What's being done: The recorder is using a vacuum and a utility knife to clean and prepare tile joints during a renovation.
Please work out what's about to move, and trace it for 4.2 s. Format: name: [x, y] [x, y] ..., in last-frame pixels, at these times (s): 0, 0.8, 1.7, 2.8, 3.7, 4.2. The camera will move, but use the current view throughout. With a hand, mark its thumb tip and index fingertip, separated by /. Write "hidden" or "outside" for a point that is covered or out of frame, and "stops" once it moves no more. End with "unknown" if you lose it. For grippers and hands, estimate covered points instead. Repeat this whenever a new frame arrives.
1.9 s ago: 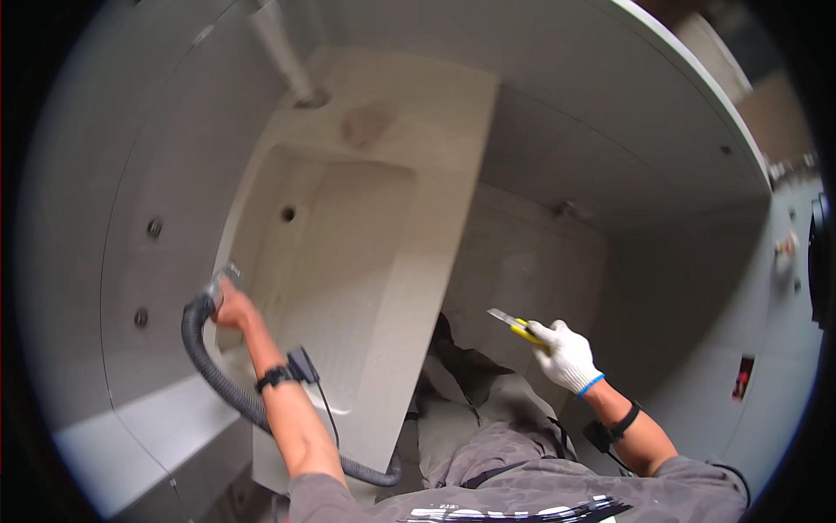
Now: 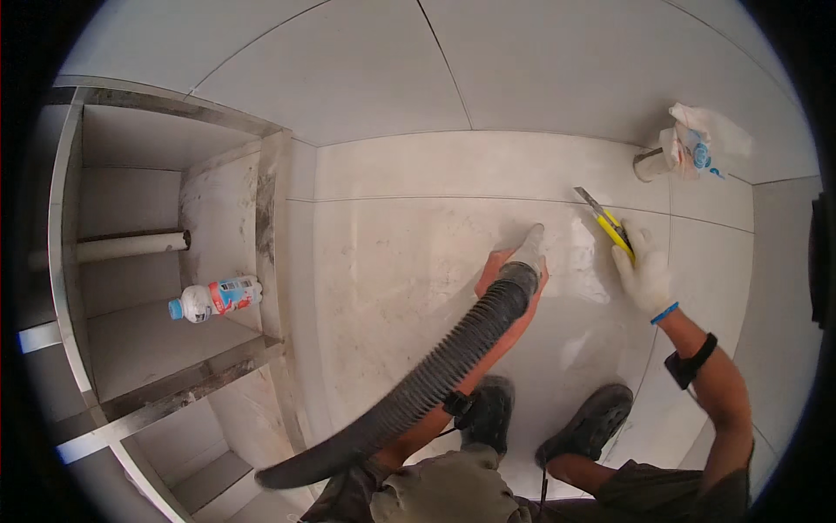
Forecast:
black ribbed vacuum hose with nozzle: [444, 366] [217, 270] [338, 433] [297, 365] [269, 289] [258, 265]
yellow utility knife: [609, 225] [597, 237] [473, 248] [347, 174] [394, 168] [383, 161]
left hand: [484, 265]/[483, 251] [284, 144]/[265, 159] [312, 336]/[295, 334] [314, 280]/[300, 267] [301, 168]/[276, 175] [310, 151]/[292, 158]
right hand: [604, 246]/[610, 216] [608, 262]/[617, 235] [489, 266]/[494, 239] [357, 192]/[360, 169] [397, 190]/[405, 170] [400, 186]/[397, 156]

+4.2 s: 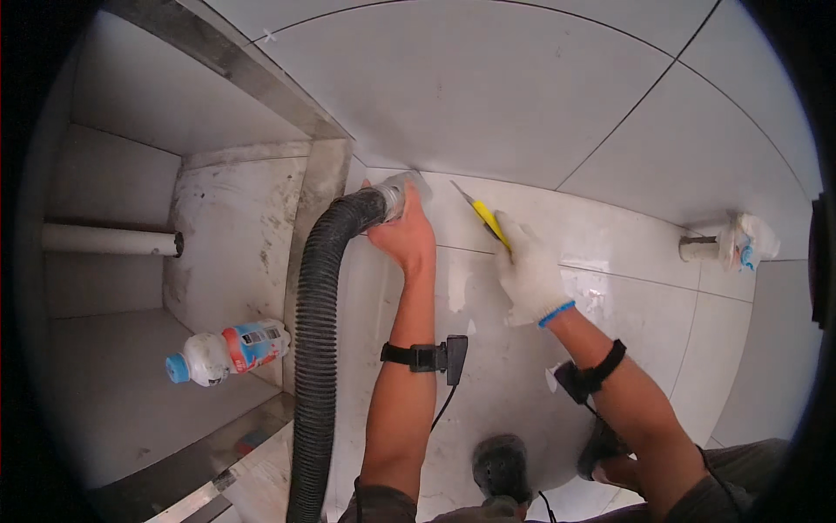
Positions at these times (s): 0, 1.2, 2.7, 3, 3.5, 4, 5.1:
black ribbed vacuum hose with nozzle: [316, 301] [417, 335] [382, 347] [354, 315] [546, 353] [643, 383] [560, 331]
yellow utility knife: [485, 216] [501, 194] [533, 224] [515, 199] [656, 245] [691, 329] [687, 303]
left hand: [405, 184]/[377, 184] [417, 211]/[391, 188] [449, 185]/[419, 178] [415, 178]/[384, 176] [569, 211]/[548, 199] [661, 253]/[665, 233] [660, 274]/[658, 238]
right hand: [500, 246]/[499, 213] [539, 229]/[516, 192] [589, 248]/[573, 216] [543, 227]/[527, 201] [677, 287]/[671, 250] [697, 353]/[701, 323] [687, 332]/[696, 300]

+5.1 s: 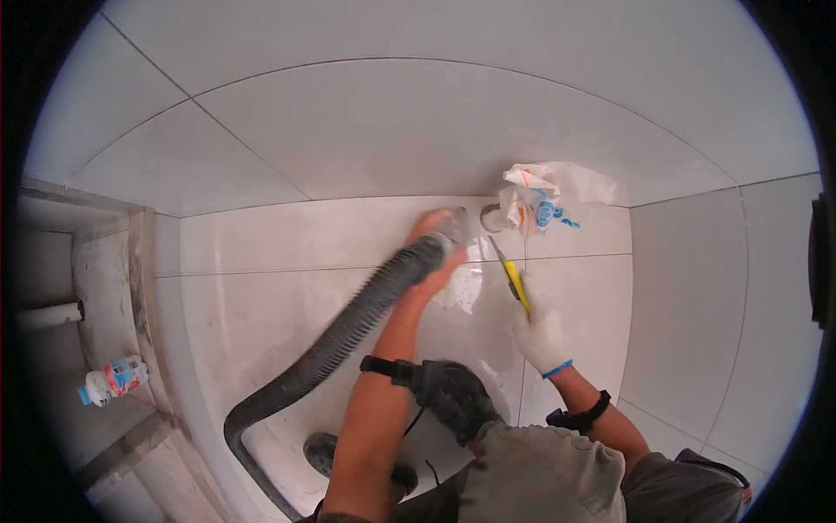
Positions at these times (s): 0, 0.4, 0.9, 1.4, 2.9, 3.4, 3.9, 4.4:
black ribbed vacuum hose with nozzle: [346, 329] [331, 323] [337, 326] [335, 318] [367, 394] [190, 372] [162, 400] [194, 425]
yellow utility knife: [512, 275] [481, 237] [486, 250] [490, 254] [505, 286] [435, 278] [270, 261] [192, 266]
left hand: [463, 252]/[451, 215] [447, 244]/[434, 210] [453, 247]/[441, 211] [452, 245]/[439, 211] [425, 298]/[411, 267] [253, 296]/[228, 277] [199, 296]/[177, 290] [205, 324]/[184, 322]
right hand: [520, 306]/[525, 270] [483, 277]/[497, 239] [495, 296]/[498, 259] [499, 299]/[496, 260] [513, 315]/[511, 279] [452, 300]/[444, 267] [284, 267]/[282, 250] [202, 264]/[203, 259]

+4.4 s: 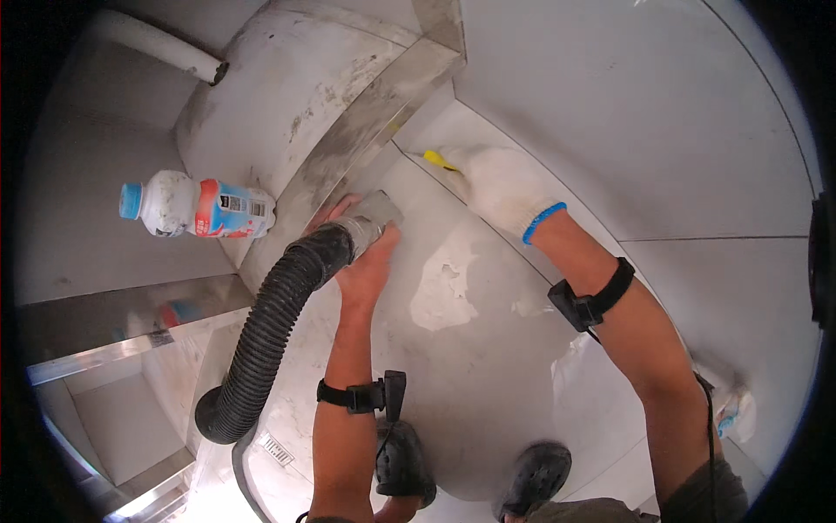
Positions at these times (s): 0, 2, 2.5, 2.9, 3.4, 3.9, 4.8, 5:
black ribbed vacuum hose with nozzle: [272, 318] [481, 410] [525, 468] [493, 415] [456, 351] [451, 355] stops
yellow utility knife: [436, 160] [636, 373] [659, 440] [651, 421] [633, 392] [634, 403] [622, 384] [624, 391]
left hand: [388, 226]/[362, 200] [596, 365]/[612, 333] [638, 416]/[655, 397] [607, 374]/[622, 347] [571, 338]/[581, 305] stops
right hand: [457, 173]/[455, 164] [651, 396]/[648, 373] [655, 461]/[668, 443] [645, 444]/[655, 423] [630, 414]/[639, 390] [629, 422]/[639, 400] [616, 412]/[632, 389] [620, 421]/[632, 396]

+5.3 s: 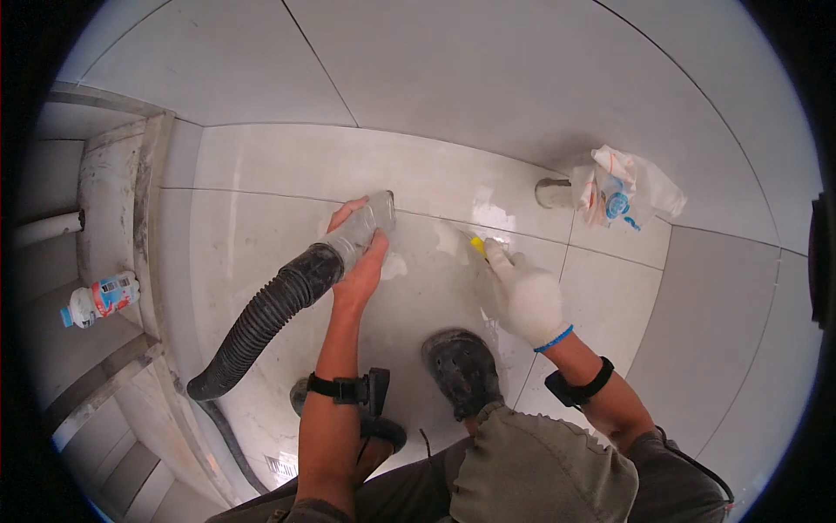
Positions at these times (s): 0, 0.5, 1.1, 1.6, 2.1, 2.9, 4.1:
black ribbed vacuum hose with nozzle: [274, 305] [284, 305] [282, 309] [261, 307] [263, 307] [204, 302] [211, 320]
yellow utility knife: [478, 245] [509, 252] [486, 241] [472, 223] [479, 224] [411, 204] [346, 191]
left hand: [377, 233]/[364, 201] [390, 236]/[379, 203] [380, 234]/[369, 204] [356, 231]/[340, 202] [358, 233]/[346, 204] [296, 225]/[273, 201] [292, 227]/[271, 207]
right hand: [495, 276]/[493, 243] [528, 277]/[524, 248] [504, 258]/[497, 237] [489, 231]/[476, 220] [497, 230]/[485, 221] [431, 206]/[422, 199] [358, 196]/[361, 189]

